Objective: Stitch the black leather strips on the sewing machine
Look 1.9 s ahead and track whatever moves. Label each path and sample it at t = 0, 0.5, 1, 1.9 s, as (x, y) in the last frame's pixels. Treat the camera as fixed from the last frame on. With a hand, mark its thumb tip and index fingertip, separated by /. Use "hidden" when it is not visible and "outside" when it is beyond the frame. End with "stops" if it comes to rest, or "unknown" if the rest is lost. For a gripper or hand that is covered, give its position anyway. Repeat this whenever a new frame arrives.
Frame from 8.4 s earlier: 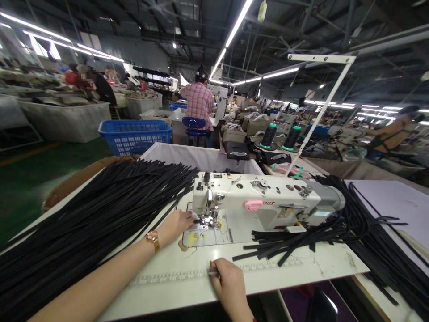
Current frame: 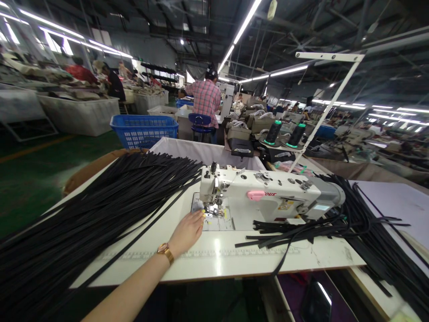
black leather strip: hidden hidden (194, 272) (205, 252)

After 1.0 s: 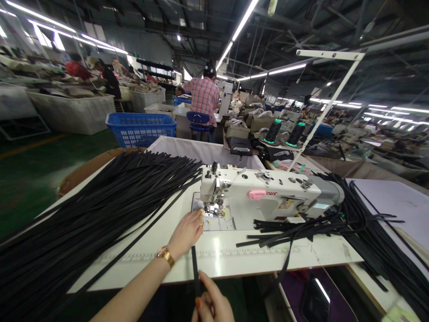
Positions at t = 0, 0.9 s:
black leather strip: (196, 273) (206, 253)

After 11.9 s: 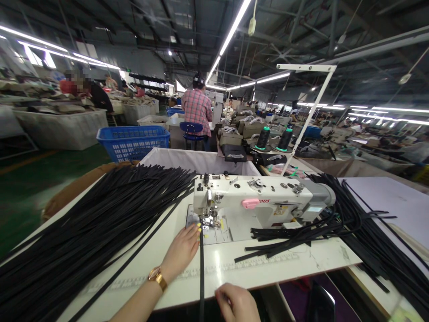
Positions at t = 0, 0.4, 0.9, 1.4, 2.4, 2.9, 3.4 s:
black leather strip: (202, 264) (201, 259) (201, 242) (201, 230) (196, 216) hidden hidden
left hand: (198, 241)/(203, 231) (198, 241)/(202, 230) (198, 241)/(202, 230) (197, 241)/(203, 230) (194, 215)/(199, 214) unknown
right hand: (221, 296)/(218, 305) (224, 264)/(219, 262) stops

